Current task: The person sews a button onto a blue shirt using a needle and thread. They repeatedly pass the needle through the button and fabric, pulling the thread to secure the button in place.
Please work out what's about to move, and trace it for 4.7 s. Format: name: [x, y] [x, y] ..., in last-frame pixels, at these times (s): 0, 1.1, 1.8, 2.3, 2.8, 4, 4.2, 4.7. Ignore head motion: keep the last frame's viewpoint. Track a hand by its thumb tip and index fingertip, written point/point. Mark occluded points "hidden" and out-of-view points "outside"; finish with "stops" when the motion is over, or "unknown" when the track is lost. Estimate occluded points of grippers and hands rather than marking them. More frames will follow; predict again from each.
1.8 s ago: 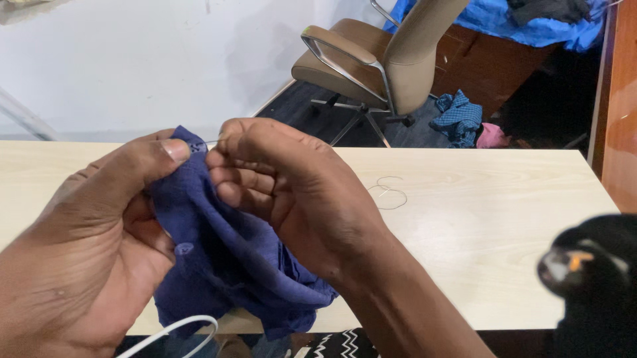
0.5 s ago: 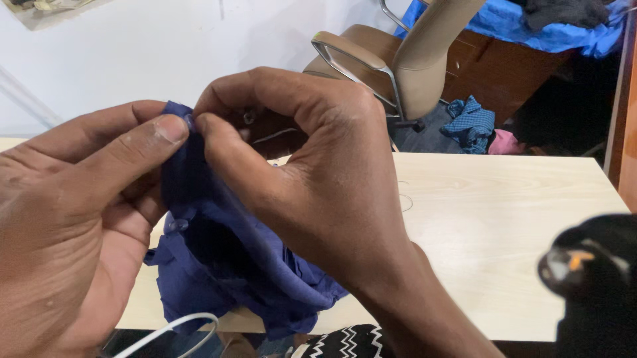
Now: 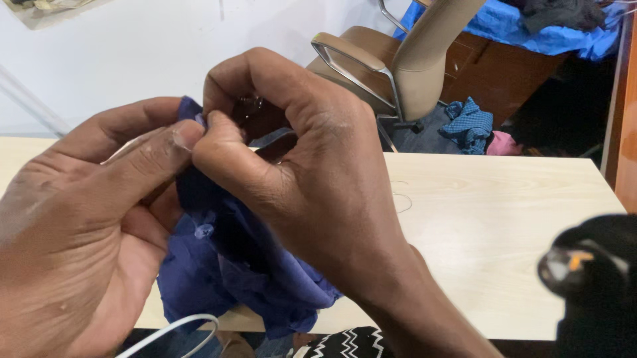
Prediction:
blue shirt: [239, 259] [233, 255] [234, 247] [253, 243] [266, 244] [272, 251] [261, 247] [258, 243]
small pointed metal tool: [253, 102] [240, 129] [242, 129] hidden hidden hidden hidden hidden
small blue button: [200, 120] [180, 141] hidden hidden hidden hidden hidden hidden
left hand: [175, 135]/[188, 120] [158, 148]/[157, 132] [146, 149]/[142, 129] [166, 169]/[158, 146] [214, 216]/[223, 200] [218, 178]/[222, 163] [204, 160]/[210, 148] [228, 200]/[236, 174]
right hand: [207, 128]/[215, 121] [202, 144]/[195, 129] [201, 130]/[193, 123] [269, 145]/[267, 145] [311, 192]/[313, 190] [309, 148]/[304, 151] [256, 153]/[249, 141] [258, 146]/[250, 147]

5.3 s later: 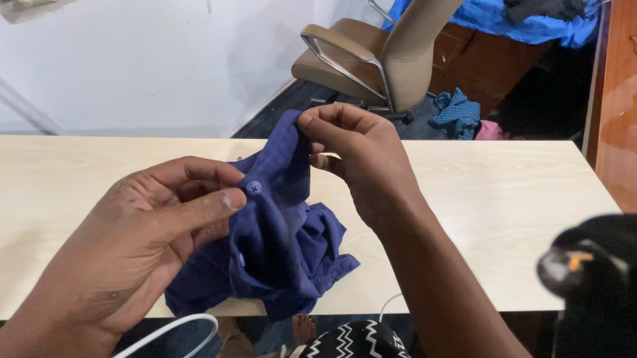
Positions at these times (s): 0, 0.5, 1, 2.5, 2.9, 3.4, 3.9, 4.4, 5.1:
blue shirt: [269, 234] [259, 243] [247, 246] [247, 243] stops
small pointed metal tool: hidden [261, 124] [224, 147] [226, 136] [226, 142] [224, 143] [229, 143] [227, 141] [218, 136]
left hand: [227, 198]/[235, 188] [206, 165]/[209, 156] [200, 157]/[204, 139] [199, 151]/[213, 138] [199, 151]/[215, 140] [201, 153]/[214, 141] [203, 152]/[219, 139] [199, 154]/[213, 138] [195, 154]/[209, 139]
right hand: [305, 119]/[302, 124] [263, 135]/[263, 117] [237, 151]/[229, 142] [242, 142]/[233, 139] [239, 146]/[232, 138] [240, 146]/[233, 141] [247, 150]/[235, 140] [246, 148]/[235, 143] [240, 140]/[228, 138]

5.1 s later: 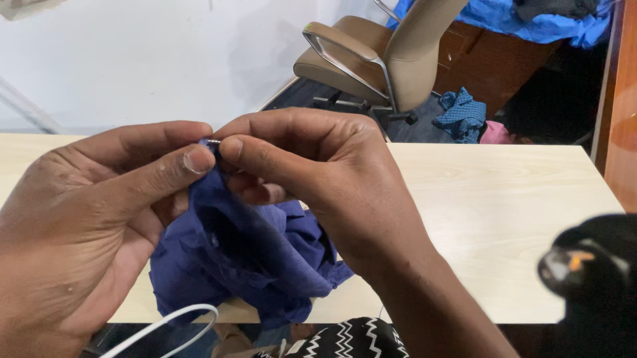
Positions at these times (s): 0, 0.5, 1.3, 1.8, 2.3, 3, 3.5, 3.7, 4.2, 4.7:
small pointed metal tool: [215, 141] [218, 147] [210, 149] [211, 149] [209, 156] stops
left hand: [191, 159]/[206, 142] [188, 159]/[207, 145] [187, 160]/[202, 147] [181, 157]/[194, 142] [173, 160]/[181, 135] [172, 156]/[180, 140] stops
right hand: [239, 146]/[225, 142] [239, 154]/[228, 142] [232, 155]/[223, 145] [231, 155]/[222, 144] [224, 162]/[217, 149] [229, 165]/[218, 152] [231, 165]/[217, 155] [227, 165]/[217, 155] stops

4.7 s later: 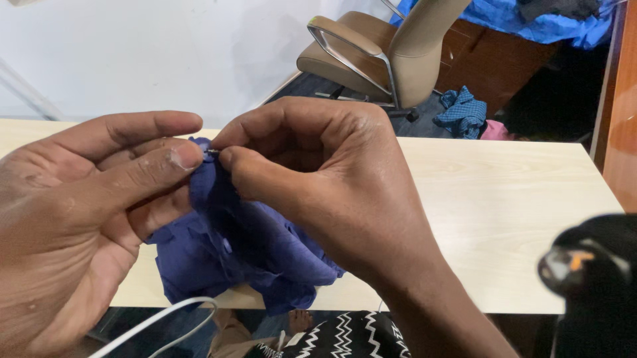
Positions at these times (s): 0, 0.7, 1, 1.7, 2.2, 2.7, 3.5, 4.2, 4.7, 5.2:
blue shirt: [237, 245] [237, 243] [236, 243] [230, 247] [233, 247] [230, 247] [236, 249] [226, 245] [217, 248] [228, 257]
small pointed metal tool: [213, 151] [199, 140] [203, 146] [201, 157] [197, 150] [202, 158] [201, 153] [201, 141] [200, 139] [197, 132]
left hand: [175, 152]/[185, 132] [170, 151]/[178, 129] [164, 150]/[186, 134] [171, 157]/[186, 145] [164, 158]/[187, 147] [169, 159]/[189, 148] [170, 158]/[191, 145] [174, 151]/[194, 138] [172, 144]/[186, 140] [163, 138]/[186, 135]
right hand: [230, 160]/[219, 148] [215, 150]/[206, 138] [225, 155]/[216, 145] [218, 164]/[207, 152] [218, 162]/[209, 146] [221, 167]/[210, 153] [226, 163]/[218, 147] [221, 153]/[220, 146] [214, 153]/[214, 137] [215, 142]/[197, 144]

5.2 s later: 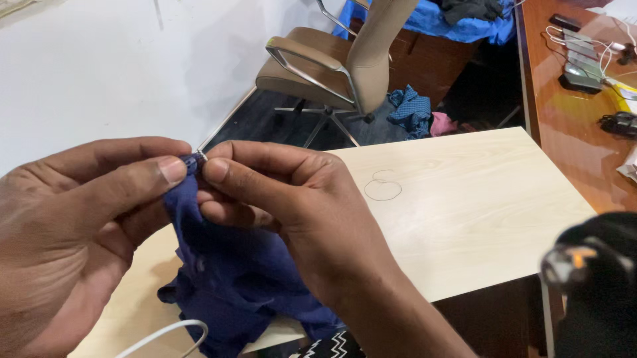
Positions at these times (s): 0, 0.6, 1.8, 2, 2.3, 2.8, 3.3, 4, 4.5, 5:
blue shirt: [239, 273] [228, 277] [222, 255] [218, 255] [239, 257] [234, 264] [230, 261] stops
small pointed metal tool: [203, 156] [189, 161] [236, 141] [241, 139] [279, 99] [215, 148] [217, 149] [222, 133] [219, 141] [222, 143]
left hand: [161, 167]/[180, 162] [166, 168]/[184, 159] [200, 151]/[204, 148] [182, 149]/[198, 151] [182, 164]/[185, 163] [184, 145]/[196, 140] [179, 155]/[199, 146] [185, 153]/[200, 133] [200, 154]/[209, 137] [196, 160]/[208, 142]
right hand: [222, 164]/[202, 168] [211, 172]/[200, 172] [253, 148]/[232, 147] [257, 147]/[228, 149] [291, 116]/[266, 120] [230, 155]/[220, 144] [228, 154]/[218, 141] [236, 140]/[227, 133] [233, 150]/[225, 137] [236, 150]/[231, 136]

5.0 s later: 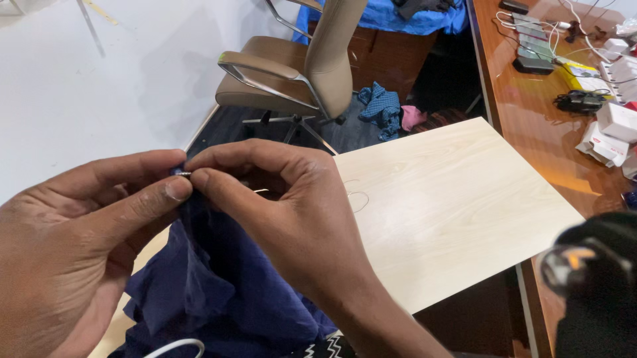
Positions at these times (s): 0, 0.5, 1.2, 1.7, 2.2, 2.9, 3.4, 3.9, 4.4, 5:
small pointed metal tool: [185, 174] [180, 169] [184, 166] [185, 174] [190, 159] [189, 158] [189, 161] [183, 170] [190, 168] [191, 169]
left hand: [164, 191]/[174, 171] [162, 186]/[166, 165] [167, 187]/[169, 177] [169, 187]/[176, 171] [164, 188]/[177, 173] [160, 188]/[167, 171] [162, 188]/[159, 171] [168, 189]/[165, 170] [169, 188]/[168, 171] [167, 187]/[175, 172]
right hand: [200, 179]/[195, 166] [199, 173]/[189, 158] [201, 173]/[192, 161] [201, 180]/[191, 166] [205, 167]/[195, 158] [208, 166]/[195, 161] [204, 169]/[194, 162] [199, 181]/[192, 171] [205, 177]/[196, 172] [207, 175]/[194, 161]

